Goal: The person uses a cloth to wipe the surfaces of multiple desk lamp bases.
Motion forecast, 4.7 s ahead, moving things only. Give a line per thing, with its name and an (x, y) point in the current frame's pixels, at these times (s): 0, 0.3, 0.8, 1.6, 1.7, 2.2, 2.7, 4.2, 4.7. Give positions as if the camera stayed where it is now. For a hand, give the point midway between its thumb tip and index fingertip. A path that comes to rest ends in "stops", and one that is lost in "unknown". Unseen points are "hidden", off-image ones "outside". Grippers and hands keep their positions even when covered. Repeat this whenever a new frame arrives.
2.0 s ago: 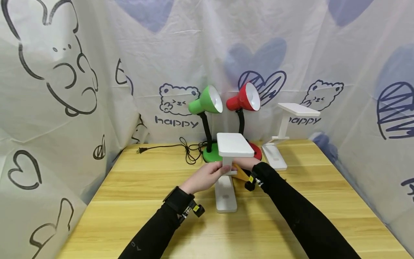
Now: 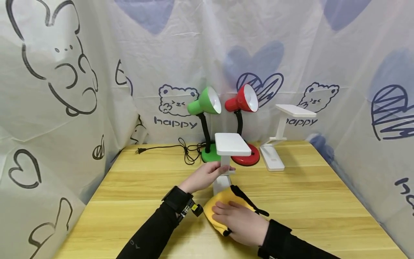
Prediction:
yellow cloth with black trim: (223, 205) (220, 195) (233, 181) (212, 206) (210, 205) (235, 182) (213, 203) (216, 206) (224, 207)
right hand: (219, 225) (212, 209) (208, 189) (216, 210) (215, 206) (208, 186) (215, 212) (219, 219) (226, 217)

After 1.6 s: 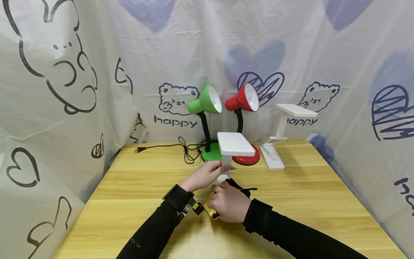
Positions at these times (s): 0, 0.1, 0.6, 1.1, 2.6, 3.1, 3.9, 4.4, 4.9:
yellow cloth with black trim: (212, 205) (211, 204) (235, 181) (213, 202) (216, 205) (225, 207) (229, 209) (235, 208) hidden
right hand: (216, 210) (215, 206) (209, 185) (215, 211) (219, 218) (226, 216) (227, 223) (233, 224) unknown

